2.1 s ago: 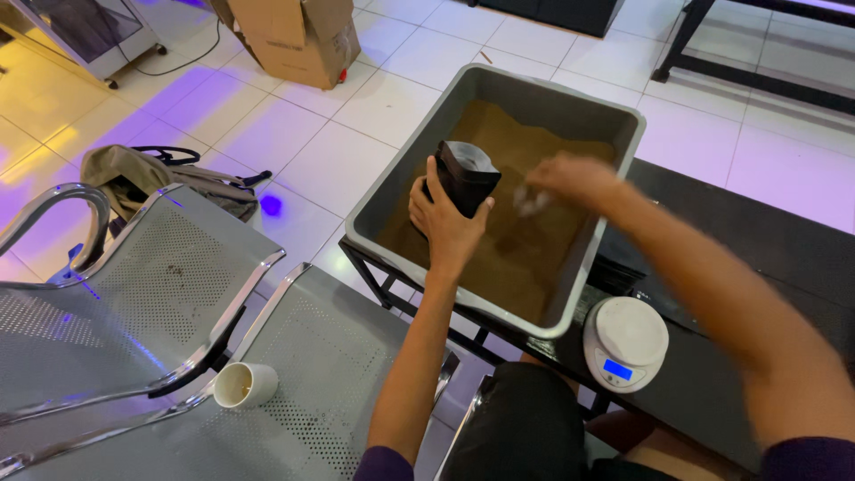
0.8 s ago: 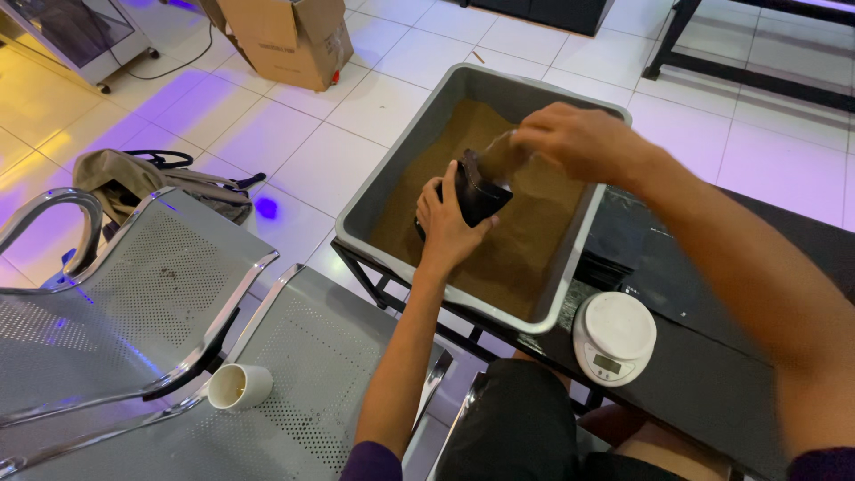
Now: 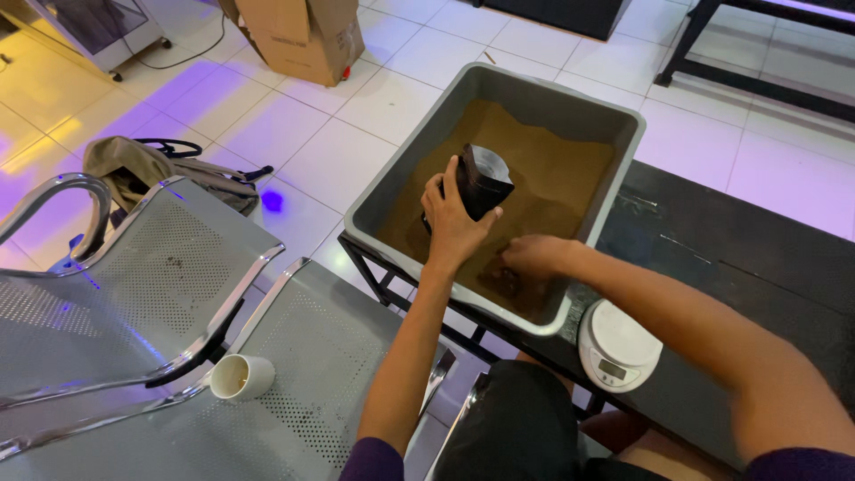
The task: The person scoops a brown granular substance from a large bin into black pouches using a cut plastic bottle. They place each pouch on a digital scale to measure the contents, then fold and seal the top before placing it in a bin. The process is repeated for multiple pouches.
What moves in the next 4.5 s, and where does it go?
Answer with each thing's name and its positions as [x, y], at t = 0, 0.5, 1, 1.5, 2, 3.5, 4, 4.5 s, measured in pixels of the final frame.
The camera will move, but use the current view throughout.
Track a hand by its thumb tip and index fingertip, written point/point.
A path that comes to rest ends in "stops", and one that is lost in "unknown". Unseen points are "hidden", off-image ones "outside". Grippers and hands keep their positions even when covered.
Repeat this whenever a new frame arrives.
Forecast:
black stand-up pouch: [482, 183] [481, 183] [488, 192] [482, 187] [500, 197] [681, 306] [661, 313] [648, 332]
cut plastic bottle scoop with blue cap: [505, 273] [561, 207] [514, 156] [546, 201] [511, 261] stops
left hand: [500, 212]/[453, 157] [499, 213]/[451, 158] [504, 219]/[465, 164] [499, 219]/[454, 163] [522, 234]/[485, 167] [662, 300]/[675, 291] [624, 323]/[629, 316] [606, 327]/[617, 303]
right hand: [510, 281]/[512, 276] [572, 210]/[558, 195] [556, 154]/[525, 139] [565, 192]/[550, 188] [523, 259]/[522, 235] [686, 337]/[692, 333] [677, 342]/[685, 343] [671, 355]/[690, 337]

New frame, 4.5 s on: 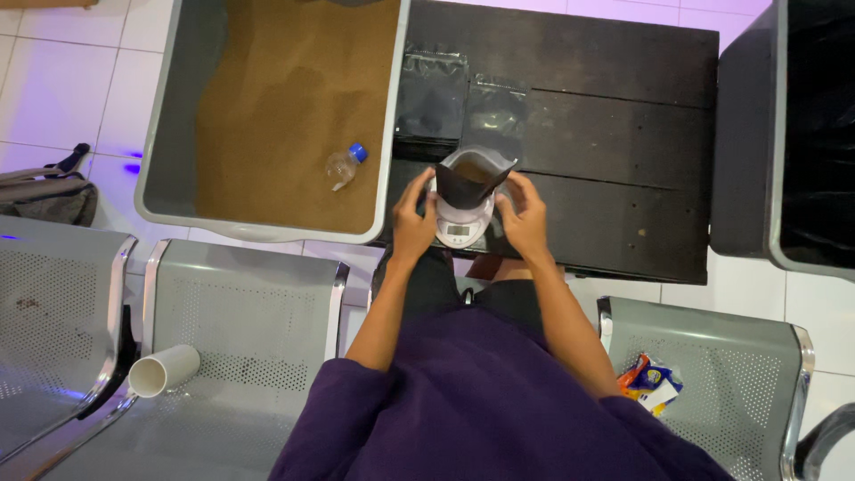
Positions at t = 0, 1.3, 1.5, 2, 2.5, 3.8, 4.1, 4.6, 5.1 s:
black stand-up pouch: [470, 182] [473, 176] [469, 180] [445, 164] [410, 153] [435, 169] [464, 178] stops
left hand: [433, 193]/[432, 169] [420, 198]/[420, 183] [431, 198]/[428, 176] [426, 172]/[431, 171] [413, 174]/[414, 175] [411, 182]/[407, 179] [432, 184]/[435, 178] [410, 185]/[419, 174] [416, 190]/[422, 179]
right hand: [495, 193]/[504, 172] [515, 197]/[516, 185] [503, 189]/[509, 172] [461, 212]/[479, 163] [444, 186]/[464, 136] [474, 179]/[472, 178] [491, 189]/[490, 187] [503, 191]/[501, 184] [499, 195]/[496, 187]

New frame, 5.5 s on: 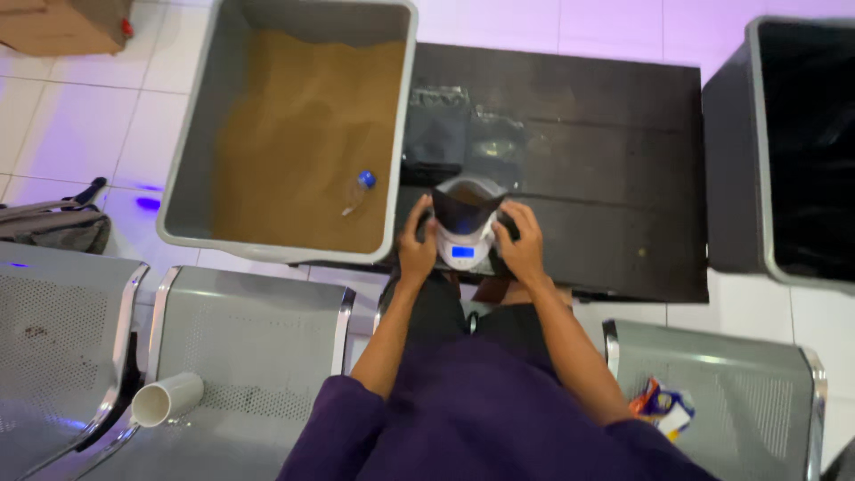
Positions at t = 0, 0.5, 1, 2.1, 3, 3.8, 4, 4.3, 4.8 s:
black stand-up pouch: [466, 207] [439, 180] [396, 169] [473, 206] stops
left hand: [431, 218]/[424, 196] [429, 194]/[434, 190] [412, 191]/[416, 189] [441, 212]/[442, 199] [420, 215]/[422, 200] [433, 205]/[424, 182] [430, 207]/[421, 183] [431, 212]/[425, 190] [426, 218]/[416, 197]
right hand: [494, 221]/[499, 206] [465, 229]/[482, 187] [437, 204]/[449, 155] [495, 220]/[503, 212] [513, 222]/[510, 213] [506, 212]/[510, 193] [512, 210]/[516, 190] [523, 208]/[528, 190] [387, 147]/[383, 124]

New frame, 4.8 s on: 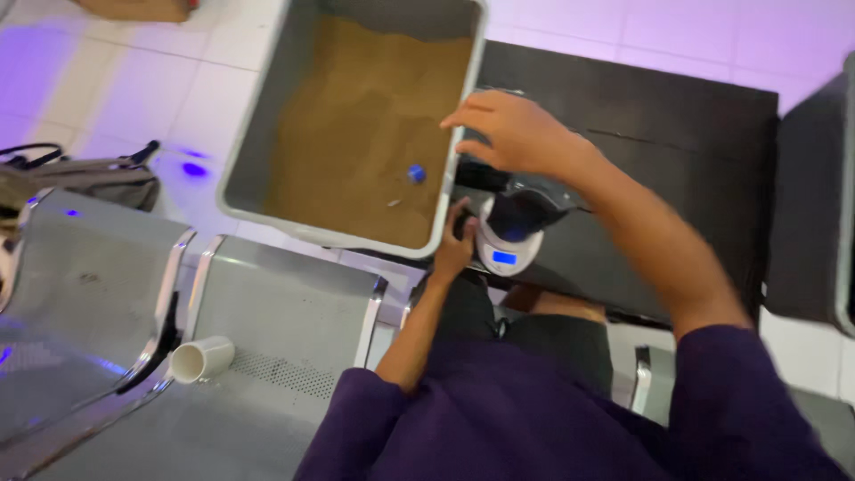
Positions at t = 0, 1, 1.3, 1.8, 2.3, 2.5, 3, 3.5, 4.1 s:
cut plastic bottle scoop with blue cap: [406, 184] [404, 189] [399, 184] [461, 123] [575, 169] [577, 179] [576, 184] [584, 170] [415, 140]
left hand: [473, 219]/[466, 197] [499, 223]/[497, 209] [494, 218]/[497, 210] [492, 219]/[491, 211] [500, 216]/[505, 208] [496, 215]/[500, 207] [494, 214]/[499, 206] [489, 216]/[494, 208] [468, 224]/[472, 205]
right hand: [455, 149]/[455, 125] [420, 187]/[415, 173] [419, 177]/[401, 149] [487, 145]/[488, 112] [608, 177]/[605, 153] [610, 180]/[608, 160] [614, 178]/[605, 163] [612, 188]/[610, 160] [440, 148]/[431, 120]

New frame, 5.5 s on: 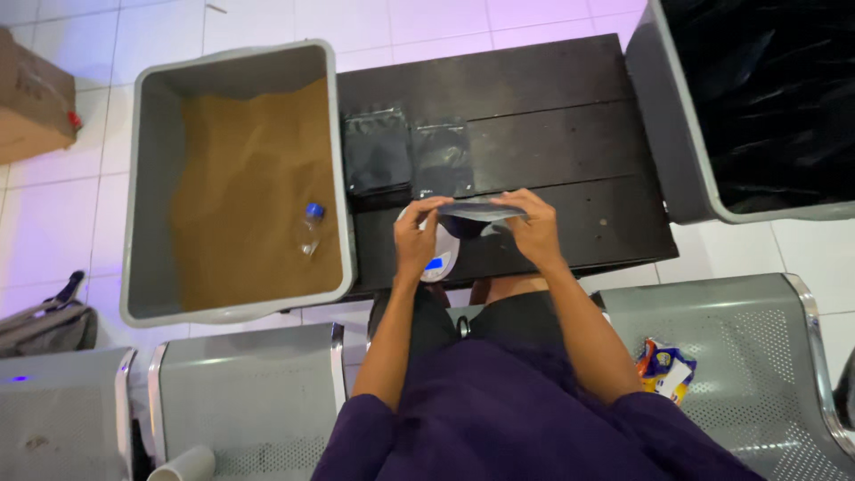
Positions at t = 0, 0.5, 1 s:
black stand-up pouch: [473, 216] [513, 217] [517, 214]
left hand: [441, 207]/[443, 205] [506, 213]/[504, 202] [517, 211]/[516, 205]
right hand: [495, 207]/[492, 202] [521, 211]/[527, 203] [514, 212]/[520, 207]

